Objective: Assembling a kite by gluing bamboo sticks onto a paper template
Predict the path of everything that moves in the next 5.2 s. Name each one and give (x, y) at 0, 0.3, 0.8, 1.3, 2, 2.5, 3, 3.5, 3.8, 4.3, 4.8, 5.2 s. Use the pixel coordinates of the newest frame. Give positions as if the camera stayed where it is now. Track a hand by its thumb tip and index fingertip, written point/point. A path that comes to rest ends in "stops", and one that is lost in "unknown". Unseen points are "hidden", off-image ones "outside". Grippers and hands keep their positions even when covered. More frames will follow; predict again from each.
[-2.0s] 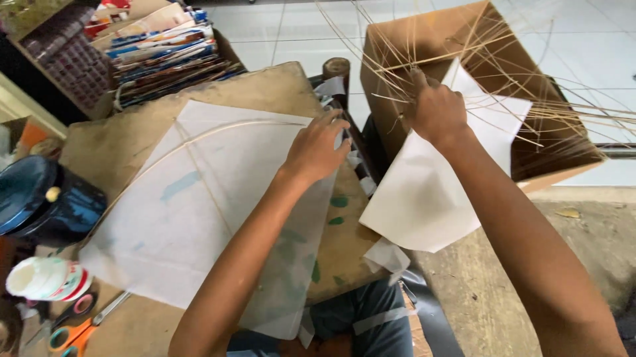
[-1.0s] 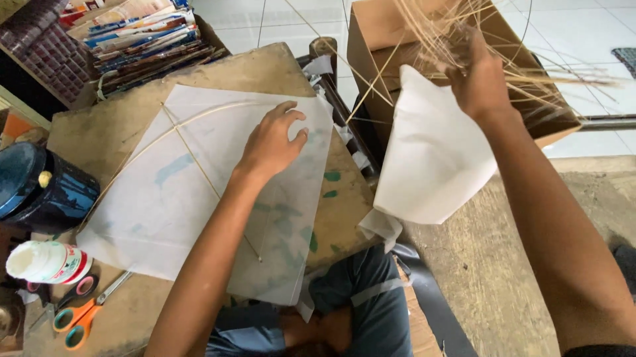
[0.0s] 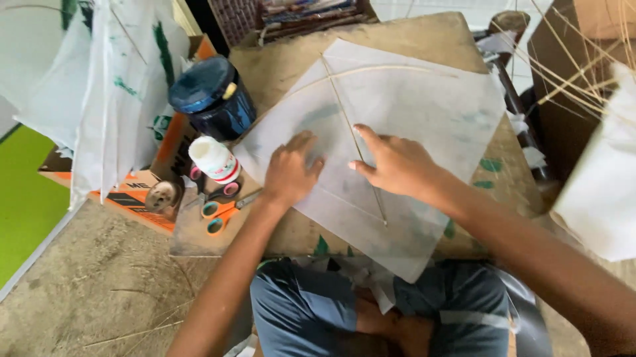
bamboo kite frame: (347, 119) (357, 114) (372, 113) (369, 113) stops
left hand: (323, 159)/(318, 137) (336, 149)/(331, 131) (350, 134)/(344, 118) (349, 133)/(345, 117) (344, 133)/(340, 116) (342, 136)/(340, 114) (343, 135)/(340, 110) (341, 134)/(340, 109) (341, 133)/(341, 109) (346, 137)/(340, 114) (365, 137)/(356, 115) (352, 132)/(342, 109)
right hand: (357, 168)/(357, 132) (379, 157)/(361, 131) (375, 155)/(375, 132) (362, 158)/(358, 127) (361, 159)/(358, 126) (361, 159)/(354, 130) (356, 161)/(348, 131) (358, 164)/(349, 132) (358, 163)/(347, 129) (364, 164)/(350, 131) (382, 150)/(375, 117) (400, 128)/(407, 98)

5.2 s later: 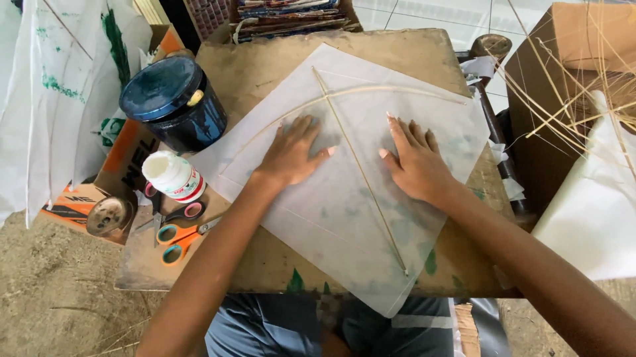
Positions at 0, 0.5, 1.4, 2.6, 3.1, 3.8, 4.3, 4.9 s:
white glue jar with red label: (174, 178) (174, 178) (174, 178) (174, 178) (179, 178) (185, 178) (227, 157) (331, 147)
left hand: (330, 151)/(321, 124) (332, 151)/(323, 124) (340, 150)/(333, 127) (322, 141)/(321, 121) (163, 136)/(173, 115) (153, 158)/(178, 152) (195, 136)/(226, 137) (320, 127)/(335, 128)
right hand: (382, 152)/(390, 120) (388, 146)/(393, 118) (365, 168)/(356, 134) (360, 163)/(358, 133) (242, 182)/(219, 146) (205, 221)/(190, 184) (266, 205)/(248, 167) (334, 187)/(340, 190)

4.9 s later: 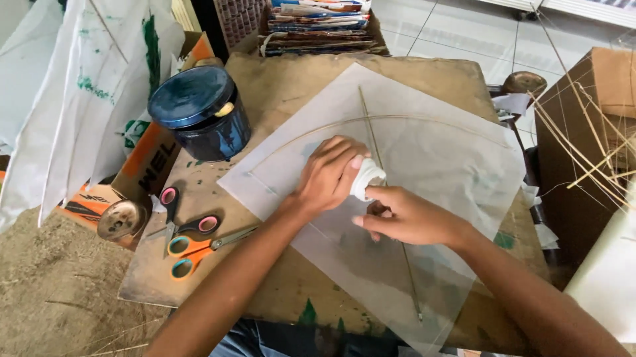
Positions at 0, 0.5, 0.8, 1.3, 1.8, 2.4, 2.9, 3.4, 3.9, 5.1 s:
bamboo kite frame: (379, 159) (379, 159) (379, 159) (379, 159) (379, 159) (379, 159) (379, 159) (379, 159) (386, 167) (387, 105)
white glue jar with red label: (364, 177) (359, 177) (358, 181) (356, 179) (344, 162) (229, 171) (182, 183) stops
left hand: (357, 156)/(369, 157) (348, 157)/(363, 157) (350, 162)/(364, 160) (343, 158)/(359, 159) (320, 142)/(342, 146) (188, 158)/(223, 153) (122, 160)/(128, 139) (278, 169)/(280, 157) (370, 162)/(372, 151) (346, 170)/(345, 168)
right hand: (362, 219)/(369, 222) (360, 219)/(343, 193) (359, 212)/(344, 197) (364, 212)/(350, 186) (390, 186)/(365, 166) (280, 215)/(255, 184) (270, 213)/(254, 183) (375, 216)/(376, 160) (400, 219)/(397, 166) (389, 159)/(375, 134)

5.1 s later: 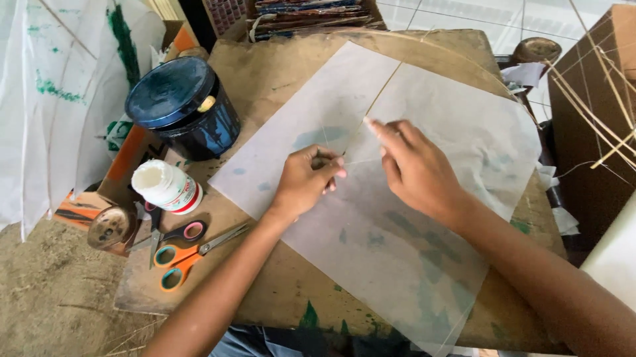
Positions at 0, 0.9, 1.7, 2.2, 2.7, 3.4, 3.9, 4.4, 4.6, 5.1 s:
bamboo kite frame: (383, 89) (377, 96) (381, 98) (382, 105) (386, 110) (393, 107) (388, 106) (397, 105) (398, 103) (406, 100)
left hand: (341, 163)/(340, 160) (337, 177)/(323, 168) (339, 181)/(321, 175) (345, 184)/(328, 179) (352, 189)/(333, 185) (347, 182)/(330, 181) (348, 183)/(332, 183) (356, 194)/(337, 191) (355, 192)/(336, 190) (373, 218)/(365, 188)
right hand: (387, 149)/(370, 122) (366, 196)/(337, 159) (373, 196)/(340, 167) (382, 181)/(354, 154) (392, 180)/(366, 150) (371, 193)/(369, 156) (369, 198)/(362, 159) (383, 160)/(381, 137) (376, 181)/(364, 151) (405, 137)/(382, 129)

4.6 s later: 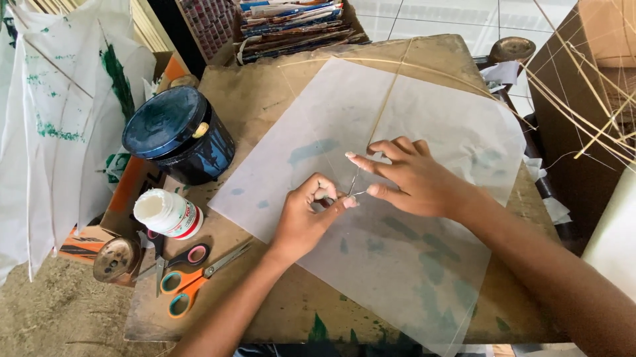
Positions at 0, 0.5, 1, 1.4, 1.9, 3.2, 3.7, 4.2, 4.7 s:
bamboo kite frame: (381, 112) (389, 109) (374, 118) (366, 122) (370, 125) (369, 131) (367, 133) (360, 131) (370, 142)
left hand: (350, 201)/(331, 200) (368, 225)/(358, 196) (354, 179)/(353, 164) (362, 190)/(367, 186) (369, 204)/(373, 189) (359, 209)/(374, 198) (360, 209)/(373, 202) (358, 209)/(370, 202) (363, 223)/(377, 218)
right hand: (369, 188)/(354, 160) (390, 144)/(369, 137) (390, 154)/(357, 148) (377, 178)/(353, 160) (373, 179)/(362, 143) (383, 163)/(371, 140) (378, 172)/(371, 148) (386, 160)/(378, 134) (384, 160)/(372, 139)

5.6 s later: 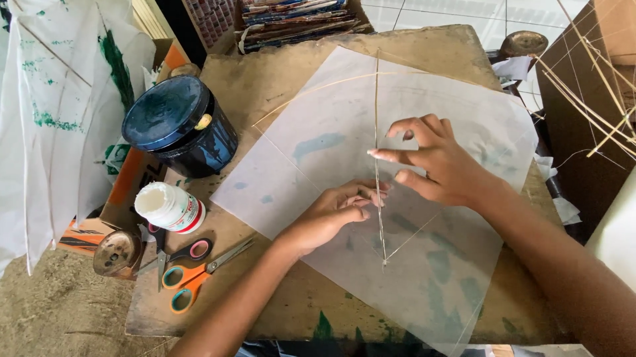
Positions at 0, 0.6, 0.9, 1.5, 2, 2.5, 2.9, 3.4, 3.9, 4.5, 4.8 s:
bamboo kite frame: (377, 139) (372, 142) (372, 141) (375, 141) (371, 141) (370, 141) (369, 142) (369, 144) (378, 150) (383, 152) (386, 147)
left hand: (367, 216)/(381, 209) (369, 216)/(380, 211) (368, 213)/(379, 208) (372, 222)/(383, 214) (368, 216)/(378, 208) (366, 216)/(378, 207) (367, 216)/(379, 208) (367, 216)/(376, 208) (367, 216)/(375, 207) (368, 216)/(382, 200) (372, 219)/(386, 195)
right hand: (393, 175)/(376, 153) (389, 146)/(380, 125) (391, 158)/(389, 147) (385, 144)/(375, 124) (381, 146)/(375, 116) (411, 139)/(391, 112) (406, 139)/(375, 118) (403, 122)/(373, 107) (413, 176)/(370, 174) (428, 130)/(401, 111) (422, 136)/(404, 87)

